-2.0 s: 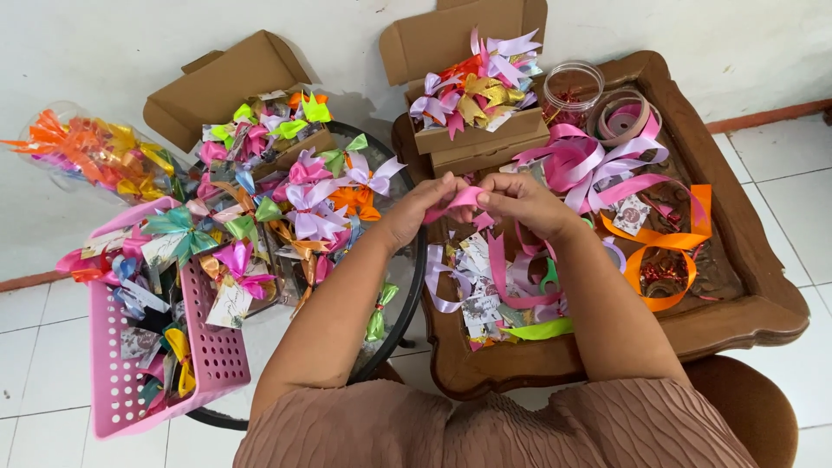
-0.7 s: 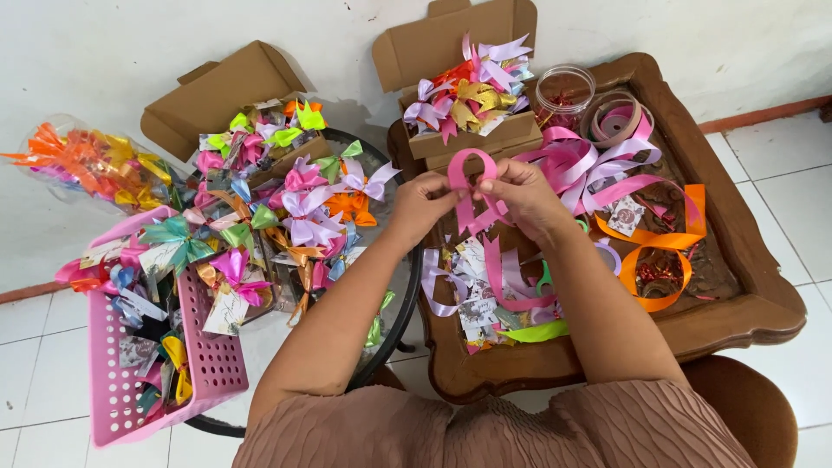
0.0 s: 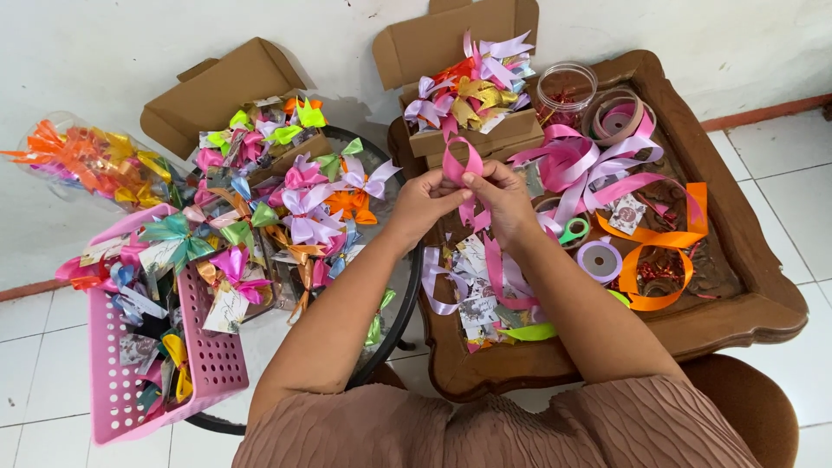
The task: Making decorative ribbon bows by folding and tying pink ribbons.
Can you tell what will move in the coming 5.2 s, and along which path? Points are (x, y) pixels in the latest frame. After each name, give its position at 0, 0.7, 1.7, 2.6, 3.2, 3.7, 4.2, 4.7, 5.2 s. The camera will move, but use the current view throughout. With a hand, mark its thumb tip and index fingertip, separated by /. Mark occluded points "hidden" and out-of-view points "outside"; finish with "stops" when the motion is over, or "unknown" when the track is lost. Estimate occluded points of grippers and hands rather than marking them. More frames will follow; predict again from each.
short pink ribbon piece: (464, 175) (456, 181) (460, 176) (461, 174) (469, 193) (465, 202) (456, 183) stops
left hand: (469, 197)/(467, 179) (454, 188)/(453, 180) (461, 186)/(455, 183) (462, 185)/(454, 182) (462, 201)/(458, 194) (457, 197)/(456, 189) (455, 189)/(450, 185) (463, 194)/(459, 186) (463, 195)/(455, 194)
right hand: (468, 179)/(478, 185) (466, 182)/(467, 164) (463, 182)/(467, 164) (462, 185)/(465, 162) (493, 154)/(477, 161) (470, 184)/(469, 177) (470, 191)/(467, 186) (465, 192)/(468, 192) (471, 201)/(471, 198)

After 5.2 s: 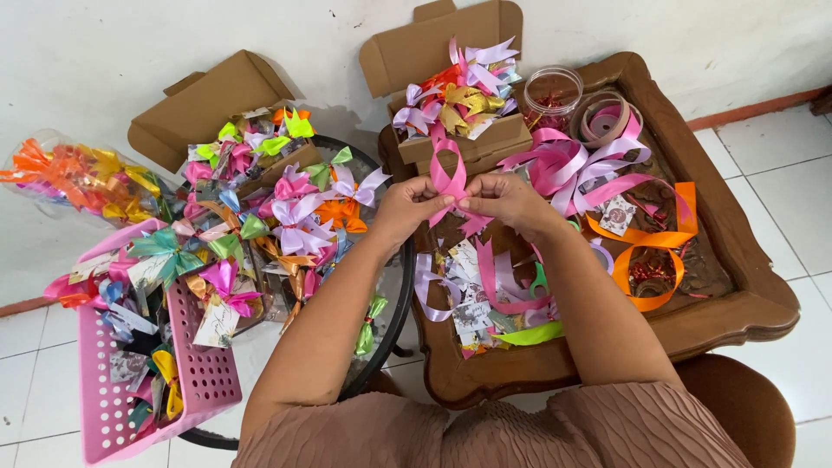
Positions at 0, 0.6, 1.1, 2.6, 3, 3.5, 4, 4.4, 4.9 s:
short pink ribbon piece: (451, 187) (463, 201) (460, 201) (455, 207) (456, 205) (454, 192) stops
right hand: (461, 205)/(462, 202) (476, 169)/(472, 177) (474, 168)/(472, 169) (464, 203)/(461, 195) (466, 204)/(463, 196) (458, 197)/(459, 186) (460, 189)/(464, 195) stops

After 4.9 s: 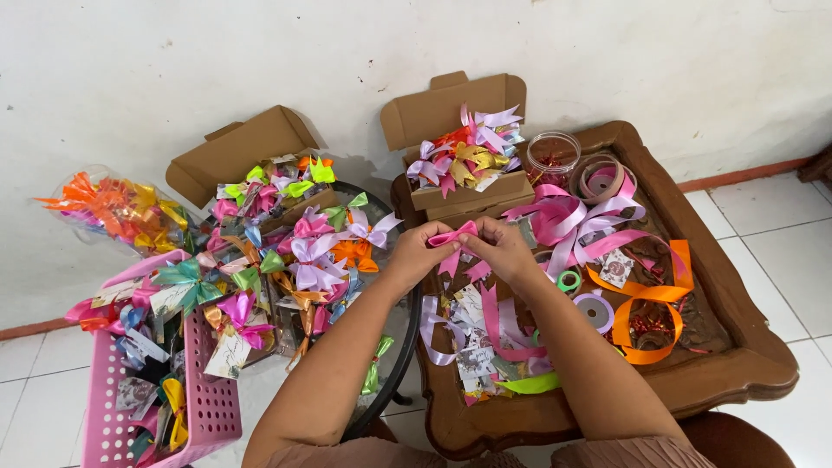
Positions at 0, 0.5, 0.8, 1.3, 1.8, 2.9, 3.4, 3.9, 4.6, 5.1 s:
short pink ribbon piece: (454, 241) (454, 228) (451, 225) (451, 223) (449, 220) (450, 225) stops
tangle of long pink and lilac ribbons: (576, 222) (576, 222) (576, 222) (576, 222) (565, 215) (544, 214) (549, 221) (547, 221) (510, 230) (545, 209)
left hand: (457, 250)/(457, 241) (451, 237)/(450, 231) (446, 231)/(444, 227) (448, 228)/(442, 226) (444, 226)/(439, 224) (448, 230)/(442, 229) stops
right hand: (460, 237)/(463, 242) (453, 241)/(456, 239) (445, 254)/(447, 258) (442, 258)/(447, 262) (521, 207)/(527, 206) (516, 219)/(519, 214) (568, 221)/(560, 212) (558, 210)/(569, 223) (493, 259)/(492, 256) (569, 209)/(573, 184)

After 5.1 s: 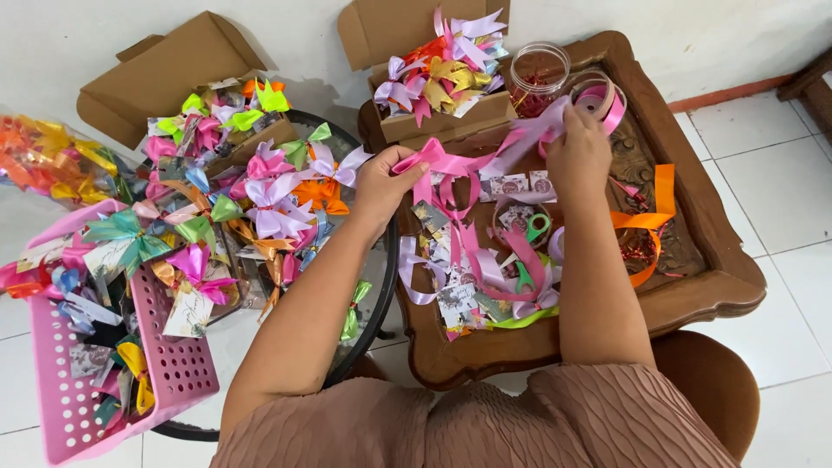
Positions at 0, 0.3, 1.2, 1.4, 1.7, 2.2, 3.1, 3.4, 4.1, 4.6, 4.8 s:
short pink ribbon piece: (432, 161) (433, 163) (438, 168) (452, 184) (450, 189) (450, 194) (448, 191) (449, 190) (432, 178) stops
tangle of long pink and lilac ribbons: (536, 137) (565, 146) (562, 154) stops
thin metallic twist tie: hidden hidden (474, 162) (463, 161) (453, 162) (447, 171) (452, 168) (458, 161) (442, 165) (437, 164) (434, 164)
left hand: (428, 168)/(422, 163) (428, 168)/(424, 164) (431, 174)/(428, 168) (439, 197)/(445, 188) (444, 194)/(448, 185) (439, 196)/(445, 191) (435, 194)/(441, 190) (435, 192)/(442, 190) (427, 184)/(429, 180) stops
right hand: (560, 138)/(566, 108) (515, 162)/(510, 155) (481, 166)/(479, 158) (474, 161)/(471, 154) (463, 171)/(461, 162) (451, 177)/(451, 169) (456, 163)/(452, 161) (467, 156)/(464, 153) (446, 161)/(448, 156) (440, 165)/(440, 163) (436, 169)/(438, 166)

